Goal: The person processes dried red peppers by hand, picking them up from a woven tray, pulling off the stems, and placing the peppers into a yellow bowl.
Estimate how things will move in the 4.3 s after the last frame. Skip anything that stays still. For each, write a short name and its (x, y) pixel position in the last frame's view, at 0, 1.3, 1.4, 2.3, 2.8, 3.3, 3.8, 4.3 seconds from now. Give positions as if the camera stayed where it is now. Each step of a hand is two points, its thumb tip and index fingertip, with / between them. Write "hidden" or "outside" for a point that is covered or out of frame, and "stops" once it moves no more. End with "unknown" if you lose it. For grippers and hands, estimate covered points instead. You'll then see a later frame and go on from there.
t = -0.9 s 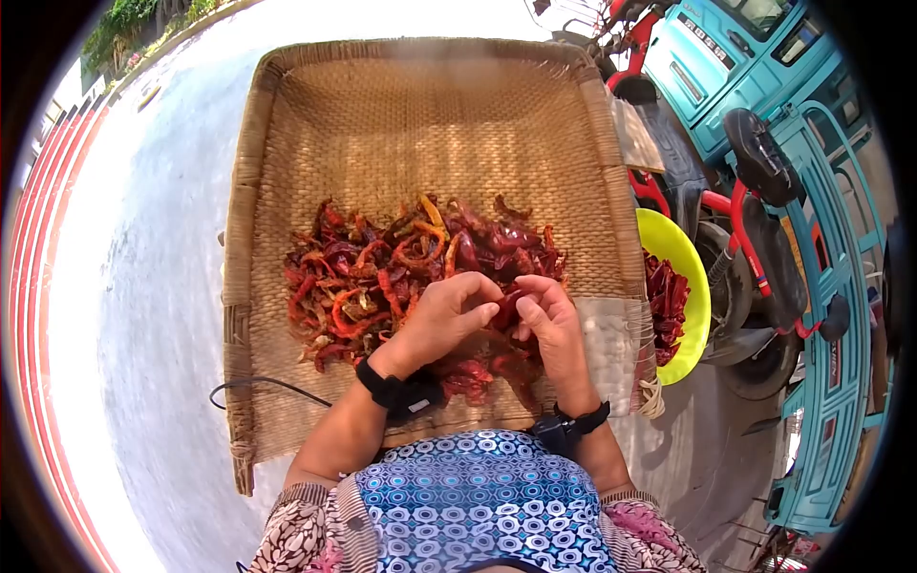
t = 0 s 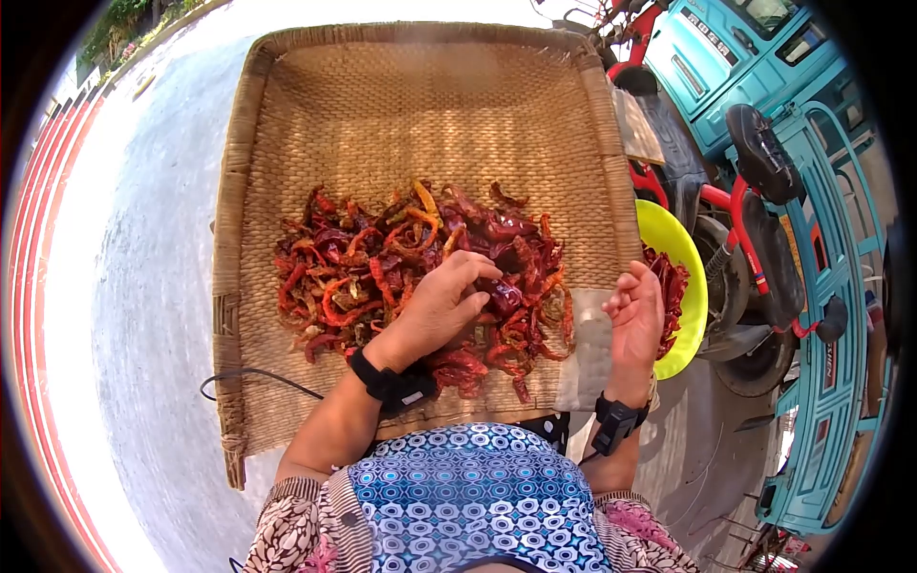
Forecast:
glossy dark red dried pepper: hidden hidden hidden hidden hidden (542, 255) (532, 269) (685, 266)
right hand: (653, 273)/(633, 264) (549, 267)/(564, 250) (537, 270)/(558, 245) (542, 285)/(550, 268) (557, 293)/(561, 285) (550, 259)/(560, 236) (550, 279)/(554, 275) (680, 281)/(674, 272)

